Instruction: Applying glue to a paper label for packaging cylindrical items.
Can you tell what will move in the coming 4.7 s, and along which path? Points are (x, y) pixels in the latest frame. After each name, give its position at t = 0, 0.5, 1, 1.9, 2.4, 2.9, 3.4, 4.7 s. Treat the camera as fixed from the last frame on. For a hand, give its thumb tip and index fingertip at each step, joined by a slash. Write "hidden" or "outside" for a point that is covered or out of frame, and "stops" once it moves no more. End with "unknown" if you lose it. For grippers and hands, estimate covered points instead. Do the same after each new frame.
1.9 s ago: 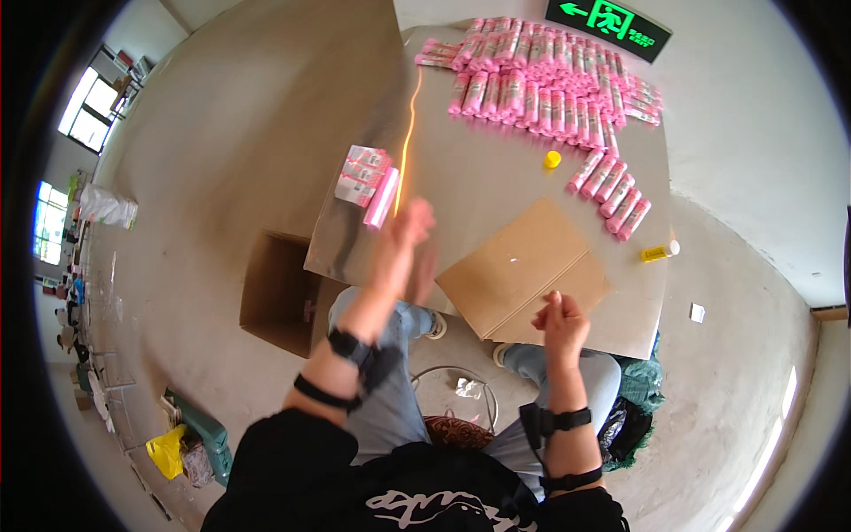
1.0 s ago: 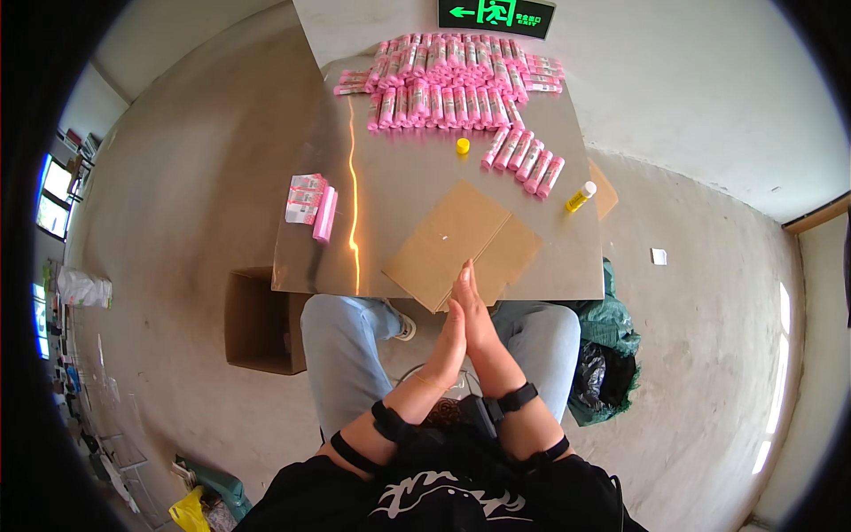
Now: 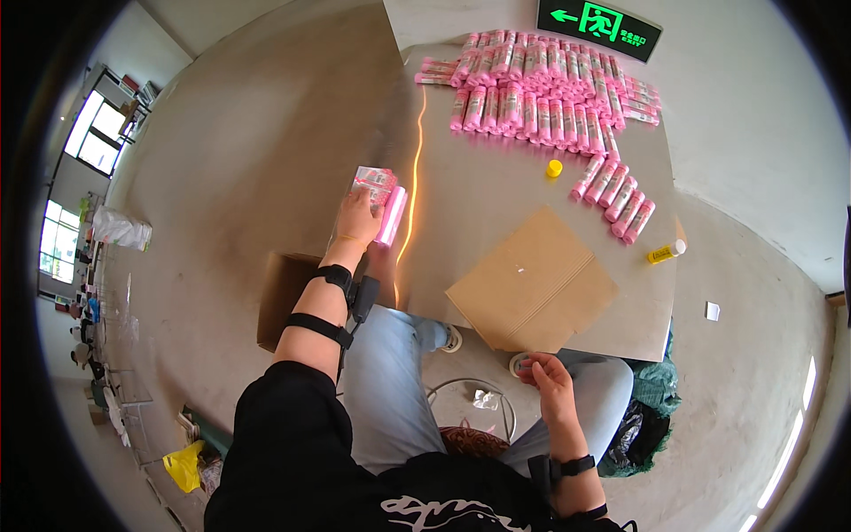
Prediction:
small stack of white-backed paper labels: hidden (370, 182) (367, 177) (366, 177) (365, 177) (347, 173) (535, 337) (524, 288)
left hand: (379, 208)/(366, 188) (376, 209)/(369, 183) (368, 202)/(374, 179) (367, 201)/(372, 185) (377, 205)/(369, 191) (334, 197)/(336, 161) (503, 335)/(520, 331) (512, 290)/(505, 282)
right hand: (536, 365)/(530, 356) (529, 367)/(523, 360) (527, 366)/(522, 359) (528, 366)/(523, 360) (528, 365)/(524, 360) (529, 367)/(527, 360) (530, 345)/(536, 332) (534, 299)/(544, 290)

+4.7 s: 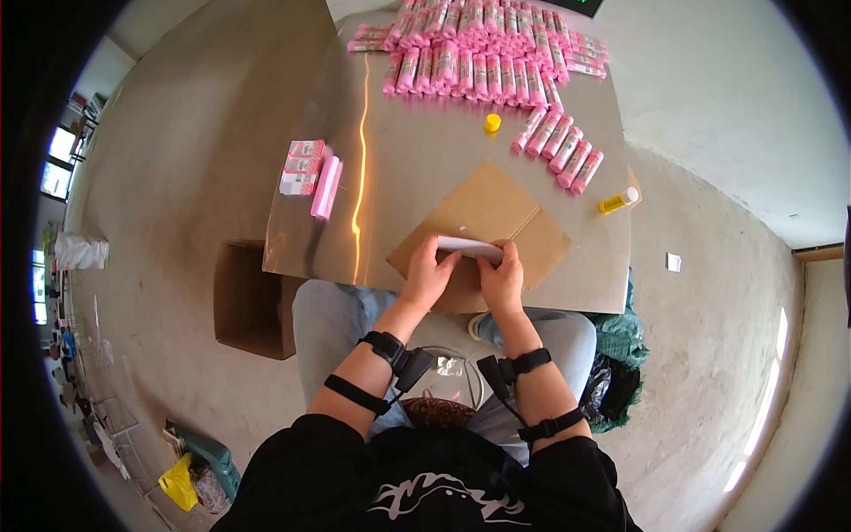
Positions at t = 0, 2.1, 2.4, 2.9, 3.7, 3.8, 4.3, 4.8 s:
small stack of white-backed paper labels: (469, 247) (477, 373) (477, 374) (478, 375) (476, 371) stops
left hand: (457, 251)/(450, 243) (435, 371)/(438, 351) (434, 373)/(439, 354) (430, 374)/(435, 347) (426, 370)/(433, 345) (425, 368)/(432, 344) stops
right hand: (481, 258)/(492, 248) (535, 373)/(525, 357) (536, 375)/(525, 358) (542, 374)/(532, 357) (538, 372)/(530, 351) (541, 370)/(530, 351) (551, 368)/(542, 346) (547, 368)/(543, 339)

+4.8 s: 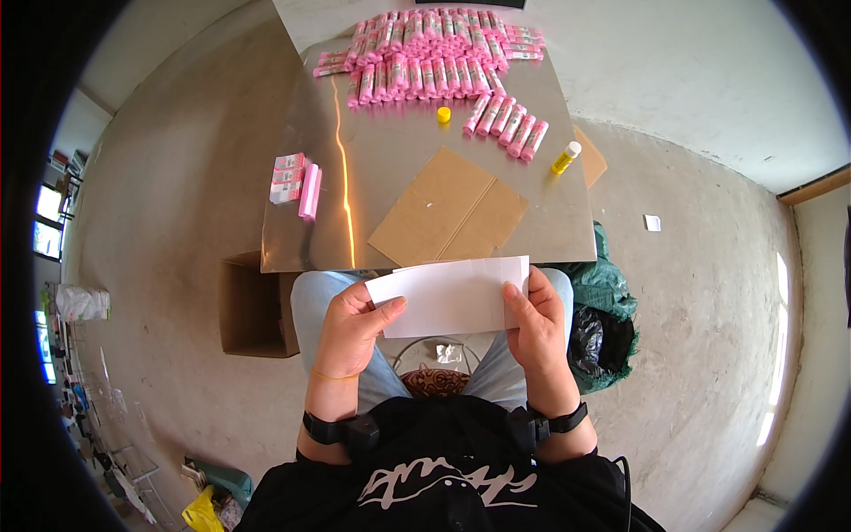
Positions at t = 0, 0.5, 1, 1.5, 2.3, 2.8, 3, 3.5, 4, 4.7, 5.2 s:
small stack of white-backed paper labels: (449, 298) (446, 285) (445, 279) (443, 272) (442, 262) (440, 277) (395, 248) (354, 235) (345, 230) (352, 233) (438, 240)
flat brown cardboard sheet: (448, 211) (448, 211) (448, 211) (448, 211) (448, 211) (448, 211) (461, 220) (438, 226) (479, 191) (443, 211) (441, 202)
left hand: (400, 300)/(402, 288) (403, 288)/(404, 274) (403, 283)/(405, 268) (403, 277)/(404, 263) (414, 261)/(407, 248) (432, 278)/(432, 276) (384, 248)/(386, 242) (345, 236)/(348, 227) (335, 234)/(337, 223) (342, 235)/(345, 225) (432, 238)/(435, 236)
right hand: (506, 287)/(500, 265) (505, 273)/(494, 259) (501, 265)/(492, 251) (478, 270)/(484, 249) (463, 255)/(471, 241) (472, 253)/(474, 245) (523, 196)/(541, 186) (483, 224)/(512, 202) (516, 247)/(515, 241) (385, 276)/(380, 282) (456, 228)/(450, 200)

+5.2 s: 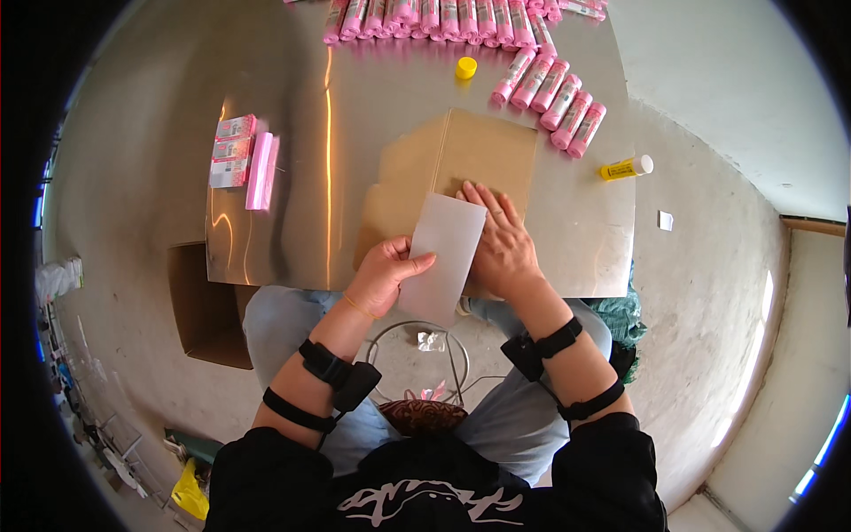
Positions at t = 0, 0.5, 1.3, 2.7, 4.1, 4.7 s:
small stack of white-backed paper labels: (440, 258) (433, 254) (459, 224) (468, 225) (476, 241) (463, 223)
left hand: (432, 257)/(436, 250) (422, 253)/(424, 246) (450, 221)/(442, 211) (456, 220)/(452, 192) (467, 242)/(472, 204) (452, 220)/(450, 194)
right hand: (465, 238)/(461, 198) (507, 212)/(523, 186) (470, 230)/(470, 220) (477, 226)/(476, 228) (510, 206)/(508, 210) (477, 228)/(478, 230)

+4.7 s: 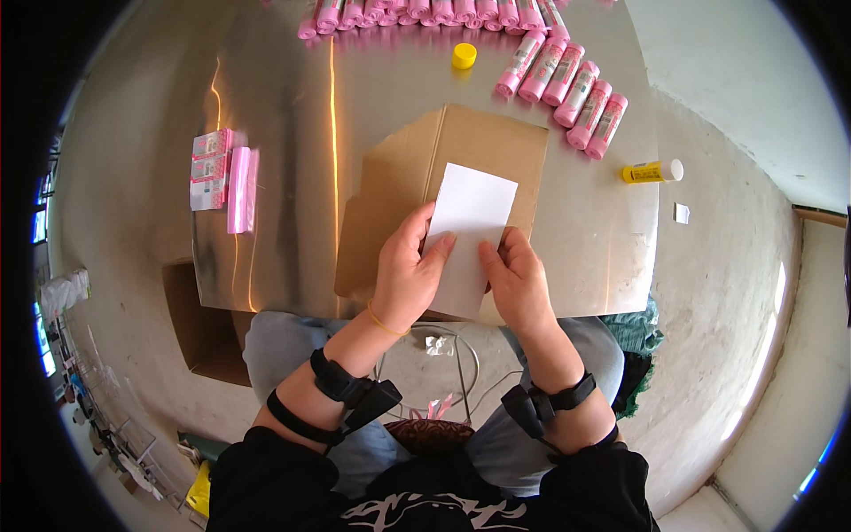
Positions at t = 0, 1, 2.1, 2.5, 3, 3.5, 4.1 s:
yellow glue stick: (652, 172) (652, 172) (631, 212) (509, 230) stops
left hand: (452, 237)/(449, 205) (456, 245)/(454, 207) (469, 301)/(472, 264) (476, 298)/(472, 267) unknown
right hand: (482, 243)/(483, 244) (490, 247)/(503, 235) (620, 221)/(634, 185) (523, 248)/(522, 218) (515, 238)/(513, 211) (516, 235)/(510, 206) (519, 231)/(511, 207)

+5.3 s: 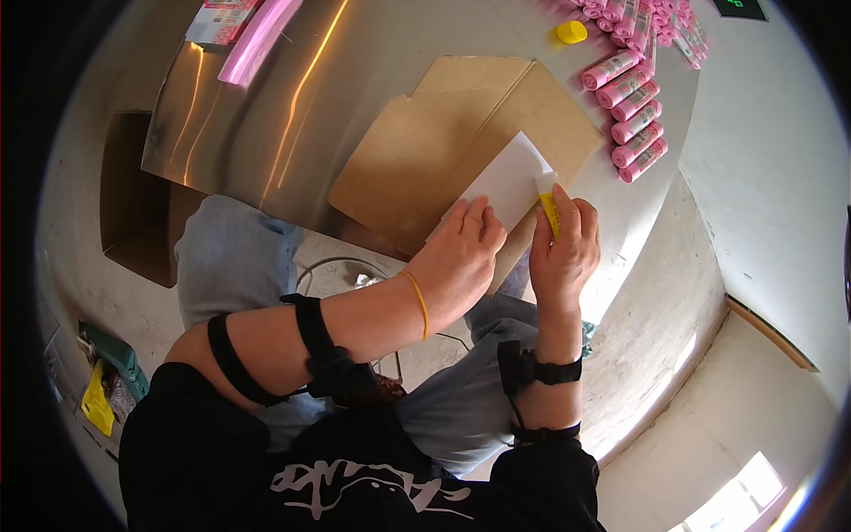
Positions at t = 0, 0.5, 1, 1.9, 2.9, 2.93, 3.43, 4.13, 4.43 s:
yellow glue stick: (551, 207) (549, 204) (556, 200) (558, 227) (541, 221) (541, 221) (541, 220) (554, 209) (585, 236)
right hand: (546, 210)/(557, 188) (547, 212)/(554, 190) (545, 215)/(549, 193) (571, 220)/(568, 205) (534, 226)/(553, 205) (534, 226)/(552, 204) (538, 227)/(550, 207) (548, 226)/(547, 208) (599, 232)/(603, 224)

